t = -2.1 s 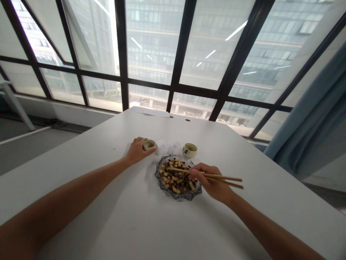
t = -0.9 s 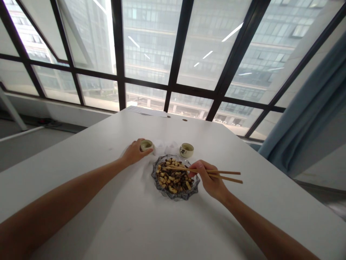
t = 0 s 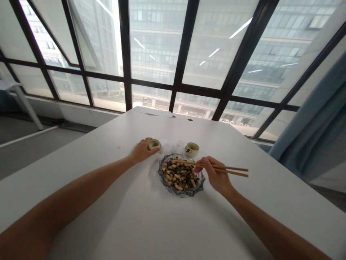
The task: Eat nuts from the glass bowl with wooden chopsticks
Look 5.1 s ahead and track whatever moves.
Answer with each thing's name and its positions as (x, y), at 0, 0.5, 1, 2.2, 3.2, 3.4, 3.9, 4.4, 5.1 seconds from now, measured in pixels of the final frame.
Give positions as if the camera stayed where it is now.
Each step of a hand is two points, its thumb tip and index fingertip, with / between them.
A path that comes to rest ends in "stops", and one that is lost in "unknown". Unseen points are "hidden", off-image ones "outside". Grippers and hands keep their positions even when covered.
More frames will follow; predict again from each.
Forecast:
pair of wooden chopsticks: (210, 167) (209, 162) (211, 170) (209, 177) (231, 156) (233, 156) (235, 159) (230, 165) (237, 157)
left hand: (158, 148)/(154, 140) (159, 148)/(154, 141) (159, 149)/(154, 140) (158, 152)/(156, 139) (177, 146)/(174, 133) (196, 153)/(193, 138) (192, 156)/(193, 144) (192, 159)/(196, 145) (192, 158)/(192, 143)
right hand: (200, 158)/(196, 166) (208, 153)/(202, 160) (205, 162)/(200, 165) (202, 172)/(196, 172) (232, 147)/(222, 152) (236, 146)/(225, 152) (235, 149)/(223, 155) (224, 155)/(216, 162) (238, 143)/(225, 157)

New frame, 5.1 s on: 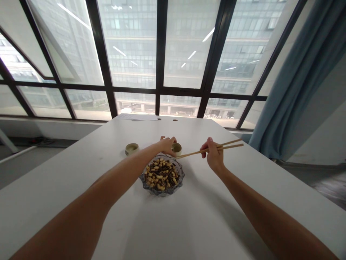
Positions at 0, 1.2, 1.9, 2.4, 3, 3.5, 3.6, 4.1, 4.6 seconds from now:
pair of wooden chopsticks: (209, 150) (184, 166) (200, 158) (189, 165) (191, 163) (189, 168) (191, 167) (187, 165) (186, 167)
left hand: (176, 157)/(176, 143) (134, 146)/(130, 142) (139, 151)/(132, 143) stops
right hand: (207, 137)/(200, 151) (173, 159)/(177, 171) (189, 148)/(189, 163) (179, 159)/(177, 169) (179, 156)/(179, 167) (175, 163)/(180, 171) (176, 161)/(180, 170) (177, 160)/(178, 168) (174, 162)/(177, 171)

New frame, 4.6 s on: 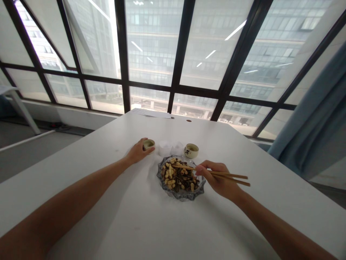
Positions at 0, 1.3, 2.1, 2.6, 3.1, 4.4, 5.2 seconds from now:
pair of wooden chopsticks: (210, 173) (210, 164) (206, 165) stops
left hand: (154, 148)/(149, 139) (154, 148)/(149, 140) (155, 156)/(152, 142) stops
right hand: (197, 165)/(198, 176) (213, 154)/(208, 163) (209, 156)/(204, 165) (207, 158)/(203, 165) (210, 158)/(203, 165) stops

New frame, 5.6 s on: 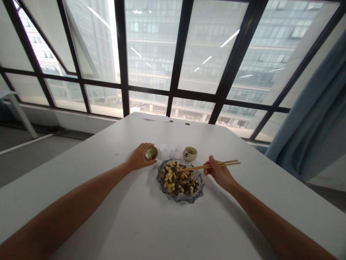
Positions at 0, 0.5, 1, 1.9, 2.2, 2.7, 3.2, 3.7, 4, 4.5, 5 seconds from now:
pair of wooden chopsticks: (209, 166) (208, 166) (206, 167) (208, 167) (208, 167) (208, 167) (209, 166) (201, 151) (209, 149) (206, 154) (196, 154)
pale green ceramic teacup: (151, 154) (151, 153) (147, 150) stops
left hand: (155, 160)/(155, 146) (155, 160)/(155, 146) (154, 152)/(148, 144) (164, 154)/(169, 142) (163, 154)/(166, 141) (180, 153)/(179, 140) (175, 155)/(182, 143) (177, 155)/(178, 142) (175, 151)/(175, 141) (172, 154)/(172, 146) (168, 152)/(170, 147)
right hand: (210, 157)/(204, 166) (208, 157)/(203, 165) (210, 158)/(205, 166) (212, 158)/(206, 166) (211, 157)/(206, 166) (213, 158)/(207, 165) (216, 155)/(209, 164) (203, 143)/(198, 151) (205, 140)/(201, 150) (195, 146)/(197, 157) (188, 149)/(191, 159)

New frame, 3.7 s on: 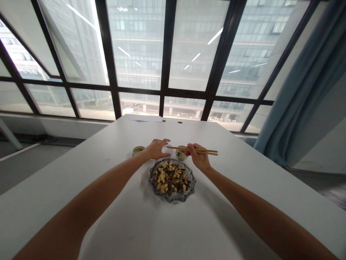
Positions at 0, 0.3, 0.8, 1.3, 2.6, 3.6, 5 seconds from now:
pair of wooden chopsticks: (191, 149) (199, 147) (196, 152) (187, 153) (199, 159) (211, 173) (214, 169)
left hand: (170, 155)/(171, 141) (168, 151)/(168, 141) (165, 155)/(165, 146) (161, 153)/(163, 147) (153, 157)/(152, 162) (145, 153)/(138, 143) (147, 156)/(140, 146)
right hand: (192, 142)/(189, 149) (194, 138)/(192, 149) (185, 145)/(188, 156) (179, 149)/(183, 157) (201, 146)/(192, 154) (214, 153)/(207, 171) (205, 160)/(202, 170)

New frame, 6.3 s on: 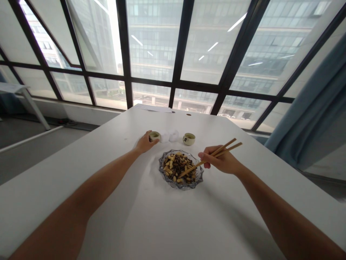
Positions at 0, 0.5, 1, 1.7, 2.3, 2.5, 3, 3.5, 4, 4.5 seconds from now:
pair of wooden chopsticks: (209, 159) (210, 153) (217, 144) (209, 149) (208, 148) (205, 146) (207, 146) (209, 147) (204, 151) (204, 152)
left hand: (158, 140)/(152, 131) (158, 140)/(152, 131) (158, 140)/(152, 131) (170, 151)/(172, 140) (165, 148)/(168, 139) (163, 142)/(166, 134) (177, 134)/(178, 132) (174, 135)/(177, 132) (186, 136)/(187, 131) (193, 140)/(193, 131)
right hand: (196, 156)/(204, 164) (202, 147)/(204, 156) (216, 135)/(212, 143) (209, 140)/(206, 148) (210, 140)/(206, 147) (207, 138)/(204, 145) (209, 139)/(203, 147) (207, 137)/(202, 147) (198, 144)/(197, 154) (194, 146)/(197, 157)

